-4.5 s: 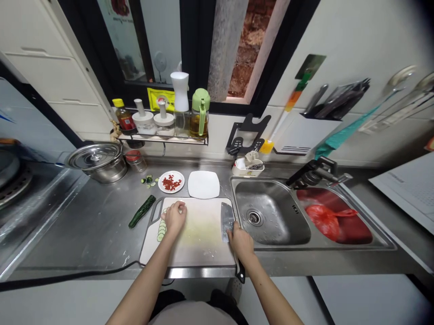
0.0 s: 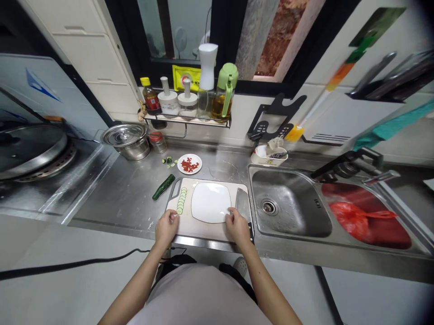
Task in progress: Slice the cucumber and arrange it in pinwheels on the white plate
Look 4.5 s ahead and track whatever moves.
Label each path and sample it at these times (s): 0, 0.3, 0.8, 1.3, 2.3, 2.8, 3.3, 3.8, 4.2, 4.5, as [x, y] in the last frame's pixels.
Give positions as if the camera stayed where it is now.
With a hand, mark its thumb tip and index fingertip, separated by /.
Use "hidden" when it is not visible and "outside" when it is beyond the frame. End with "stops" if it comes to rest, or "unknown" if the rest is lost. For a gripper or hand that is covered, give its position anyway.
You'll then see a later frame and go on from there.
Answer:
thin cucumber slice: [180, 211] [180, 211] [179, 210] [190, 203] [214, 193] [214, 192] stops
left hand: [176, 216]/[176, 214] [177, 213]/[174, 212] [179, 212]/[176, 212] [190, 202]/[187, 202] [212, 190]/[215, 199] [215, 193]/[212, 197] [215, 192]/[212, 193] [212, 190]/[211, 192] [210, 190]/[210, 191] [208, 188]/[208, 188]
right hand: [229, 215]/[228, 209] [227, 214]/[225, 210] [227, 215]/[224, 210] [224, 210]/[221, 208] [219, 195]/[214, 193] [218, 196]/[214, 196] [216, 194]/[215, 197] [215, 193]/[213, 194] [214, 189]/[213, 191] [214, 189]/[214, 190]

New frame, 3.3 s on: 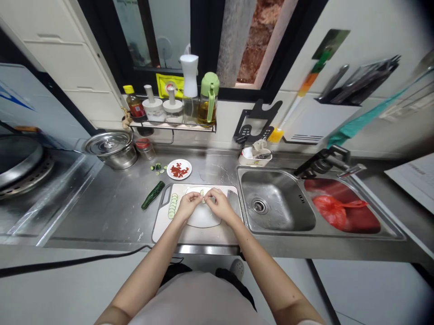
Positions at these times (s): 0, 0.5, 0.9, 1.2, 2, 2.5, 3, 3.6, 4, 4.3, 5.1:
left hand: [205, 196]/[202, 197] [203, 194]/[201, 196] [201, 194]/[201, 195] [199, 193]/[198, 193] [200, 192]/[200, 192] [200, 192]/[200, 191] [200, 192]/[200, 191] [201, 192]/[199, 192] [200, 192]/[199, 192] stops

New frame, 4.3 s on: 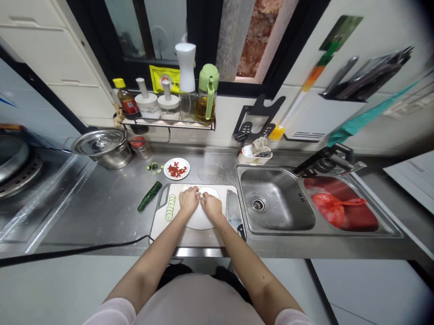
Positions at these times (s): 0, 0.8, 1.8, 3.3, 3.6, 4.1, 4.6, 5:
thin cucumber slice: [169, 217] [169, 217] [168, 217] [167, 209] [177, 203] [196, 198] [200, 200] [200, 199]
left hand: [199, 192]/[197, 192] [195, 193]/[194, 191] [167, 219]/[164, 219] [166, 208]/[163, 207] [176, 204]/[172, 202] [190, 196]/[189, 201] [197, 198]/[197, 200] [200, 200]/[197, 202]
right hand: [202, 198]/[204, 197] [207, 201]/[207, 198] [211, 218]/[209, 217] [211, 214]/[209, 212] [202, 205]/[200, 203] [198, 199]/[196, 199] [204, 201]/[199, 198] [204, 203]/[199, 199]

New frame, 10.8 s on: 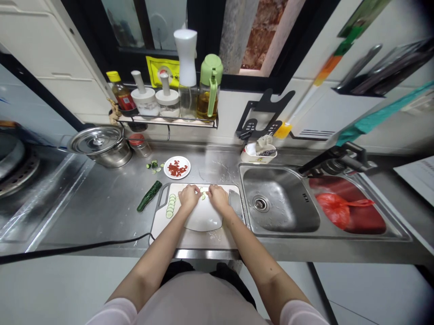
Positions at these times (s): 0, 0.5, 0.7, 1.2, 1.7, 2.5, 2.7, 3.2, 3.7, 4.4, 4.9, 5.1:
thin cucumber slice: [169, 215] [169, 215] [169, 215] [169, 215] [169, 215] [169, 215] [169, 215] [170, 214] [176, 212] [200, 202] stops
left hand: [200, 192]/[199, 192] [201, 192]/[199, 192] [201, 192]/[199, 192] [200, 192]/[199, 192] [197, 192]/[196, 190] [170, 206]/[170, 204] [166, 211]/[166, 209] [169, 216]/[165, 217] [175, 212]/[173, 211] [200, 205]/[198, 202] stops
right hand: [208, 192]/[209, 191] [206, 194]/[209, 193] [206, 195]/[208, 194] [203, 188]/[207, 187] [209, 189]/[210, 190] [213, 209]/[212, 211] [212, 215]/[211, 217] [212, 218]/[211, 221] [212, 217]/[210, 220] [203, 202]/[202, 204] stops

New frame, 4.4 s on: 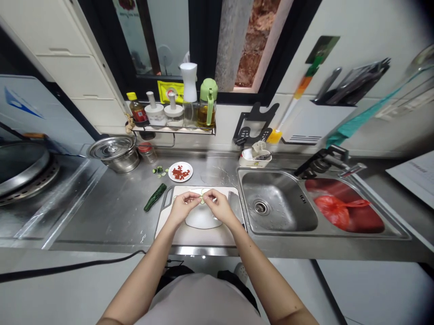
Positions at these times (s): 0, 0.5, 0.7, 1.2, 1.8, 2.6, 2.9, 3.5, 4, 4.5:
thin cucumber slice: [202, 197] [205, 196] [204, 197] [204, 198] [205, 202] [211, 205] [214, 210] stops
left hand: [202, 198]/[200, 197] [202, 197]/[202, 197] [202, 197]/[203, 197] [203, 197]/[202, 205] [205, 199]/[202, 205] [211, 201]/[209, 203] [214, 208]/[212, 211] [214, 210]/[213, 213] [212, 208]/[214, 207] [214, 209]/[214, 208]
right hand: [205, 196]/[204, 198] [206, 195]/[206, 198] [206, 195]/[206, 198] [207, 194]/[207, 197] [207, 200]/[208, 203] [213, 202]/[212, 204] [216, 209]/[215, 212] [218, 211]/[218, 214] [220, 214]/[218, 213] [219, 216]/[217, 213]

